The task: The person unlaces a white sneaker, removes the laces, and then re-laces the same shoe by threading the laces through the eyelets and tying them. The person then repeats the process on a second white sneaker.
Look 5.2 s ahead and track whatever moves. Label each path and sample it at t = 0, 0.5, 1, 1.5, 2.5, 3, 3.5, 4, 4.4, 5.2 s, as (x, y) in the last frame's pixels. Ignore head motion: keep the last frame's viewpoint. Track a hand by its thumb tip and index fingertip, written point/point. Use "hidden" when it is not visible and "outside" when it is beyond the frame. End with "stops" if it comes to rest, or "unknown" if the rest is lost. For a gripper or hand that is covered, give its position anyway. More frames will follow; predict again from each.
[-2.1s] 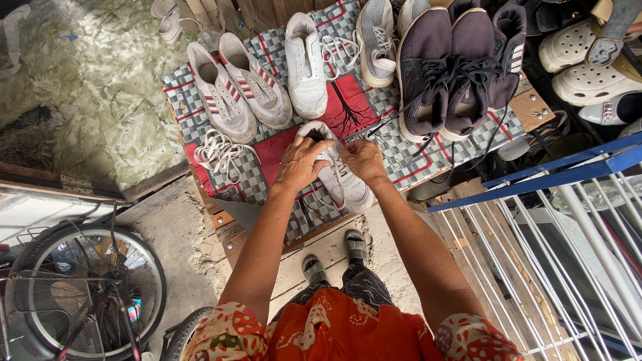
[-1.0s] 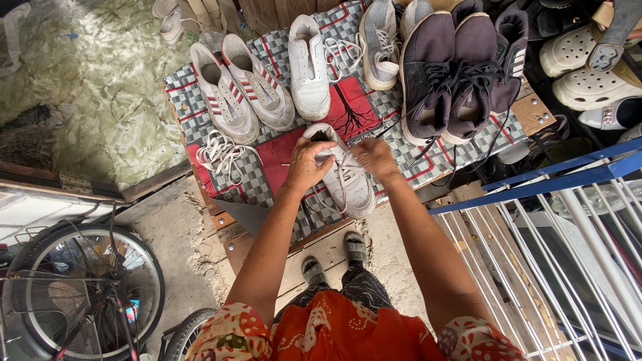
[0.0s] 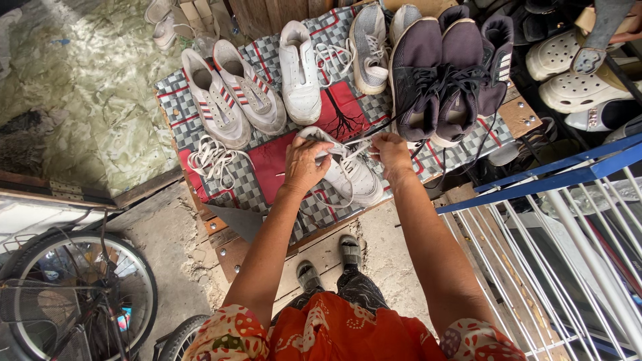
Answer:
white shoelace: (353, 157) (348, 163) (357, 153) (353, 153) (354, 159) (349, 167) (361, 154) (354, 161) (331, 144) (343, 161)
left hand: (329, 157)/(332, 147) (334, 157)/(332, 143) (331, 158)/(332, 145) (334, 158)/(334, 146) (339, 160)/(341, 147) (335, 157)/(334, 151) (343, 179)/(342, 163) (342, 169)/(338, 165) (312, 100)/(299, 84) (340, 171)/(339, 166)
right hand: (372, 136)/(371, 138) (350, 148)/(348, 146) (376, 121)/(379, 113) (372, 124)/(368, 126) (363, 134)/(363, 135) (353, 166)/(356, 161) (379, 126)/(389, 115) (374, 156)/(379, 146) (365, 159)/(369, 149) (353, 165)/(354, 149)

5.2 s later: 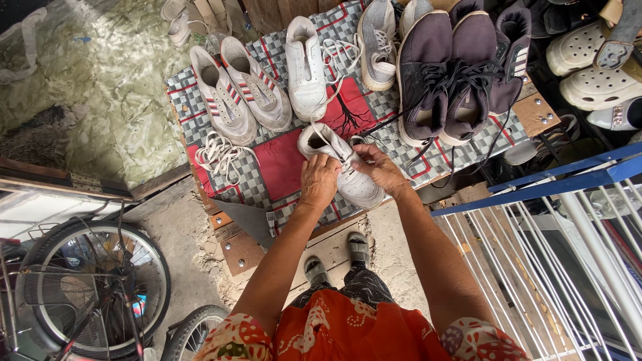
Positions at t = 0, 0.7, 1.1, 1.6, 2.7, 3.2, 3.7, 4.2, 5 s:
white shoelace: (342, 160) (335, 159) (333, 162) (335, 163) (335, 161) (325, 173) (322, 167) (325, 170) (339, 163)
left hand: (339, 171)/(337, 166) (325, 171)/(325, 166) (332, 171)/(329, 168) (334, 167)/(331, 170) (333, 168)/(326, 167) (319, 165)/(313, 167) (307, 166)/(314, 167) (313, 175)/(308, 163) (325, 161)/(326, 142)

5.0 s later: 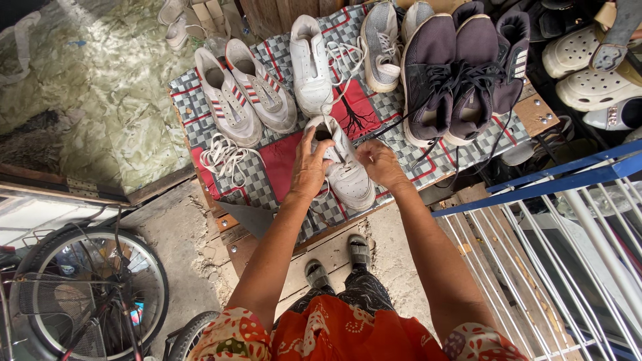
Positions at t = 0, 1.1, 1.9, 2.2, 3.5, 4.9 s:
white shoelace: (346, 163) (356, 163) (356, 161) (374, 150) (373, 137) (355, 154)
left hand: (332, 162)/(333, 142) (337, 166)/(343, 139) (337, 164)/(342, 138) (336, 164)/(340, 138) (334, 165)/(338, 137) (347, 169)/(341, 159)
right hand: (355, 156)/(356, 154) (358, 155)/(358, 152) (360, 153)/(363, 151) (406, 133)/(409, 135) (406, 121)/(405, 123) (362, 159)/(363, 153)

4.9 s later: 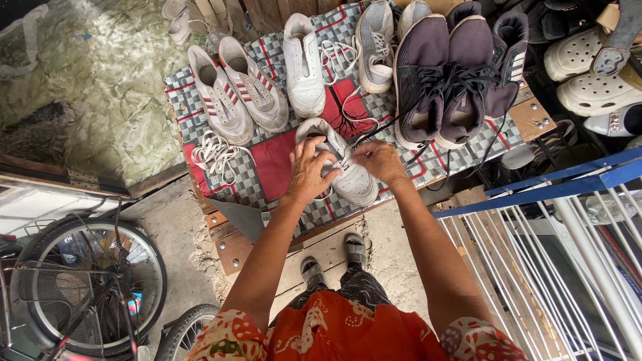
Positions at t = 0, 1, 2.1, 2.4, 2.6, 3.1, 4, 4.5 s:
white shoelace: (347, 157) (347, 158) (336, 172) (332, 175) (331, 175) (329, 170) (325, 170) (338, 168)
left hand: (338, 172)/(332, 162) (330, 165)/(336, 146) (332, 178)/(331, 175) (329, 180)/(328, 178) (334, 184)/(327, 179) (318, 169)/(319, 173) (312, 158)/(311, 163) (341, 174)/(336, 172)
right hand: (354, 162)/(355, 156) (357, 162)/(355, 161) (333, 143)/(347, 140) (332, 145)/(344, 141) (331, 146)/(347, 142) (353, 144)/(367, 147) stops

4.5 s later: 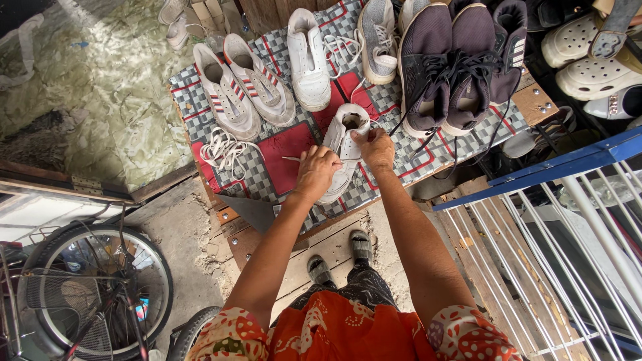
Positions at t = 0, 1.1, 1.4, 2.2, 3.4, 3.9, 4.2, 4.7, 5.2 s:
white shoelace: (339, 159) (336, 162) (332, 160) (341, 161) (335, 160) (339, 158) (350, 140) (335, 156) (324, 160)
left hand: (343, 166)/(337, 164) (330, 164)/(330, 165) (320, 160)/(324, 163) (340, 170)/(334, 166) (327, 161)/(326, 151) (328, 157)/(327, 155) (327, 158)/(328, 156) (321, 158)/(328, 155) (317, 161)/(313, 152)
right hand: (352, 134)/(368, 137) (352, 136)/(370, 137) (351, 136)/(369, 137) (348, 138)/(369, 137) (343, 165)/(347, 162) (351, 159)/(354, 160) (364, 128)/(371, 121) (346, 146)/(359, 130) (347, 146)/(355, 125)

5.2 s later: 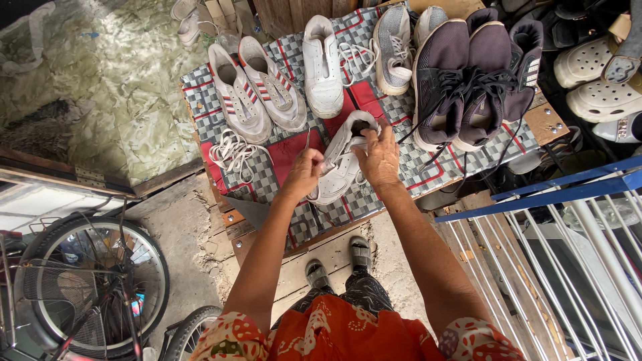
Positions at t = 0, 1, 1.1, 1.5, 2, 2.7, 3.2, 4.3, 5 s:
white shoelace: (330, 164) (337, 164) (331, 165) (328, 171) (339, 161) (349, 143) (335, 162) (338, 164) (340, 173)
left hand: (322, 165)/(319, 156) (322, 178)/(322, 158) (322, 180)/(320, 159) (327, 185)/(319, 160) (323, 180)/(315, 156) (332, 192)/(319, 157) (334, 190)/(319, 155) (336, 192)/(323, 154) (329, 166)/(329, 159)
right hand: (354, 152)/(364, 132) (347, 151)/(348, 150) (335, 153)/(341, 153) (339, 161)/(335, 161) (350, 148)/(355, 144) (366, 129)/(366, 128) (340, 155)/(339, 143) (340, 147)/(339, 149) (351, 154)/(355, 126)

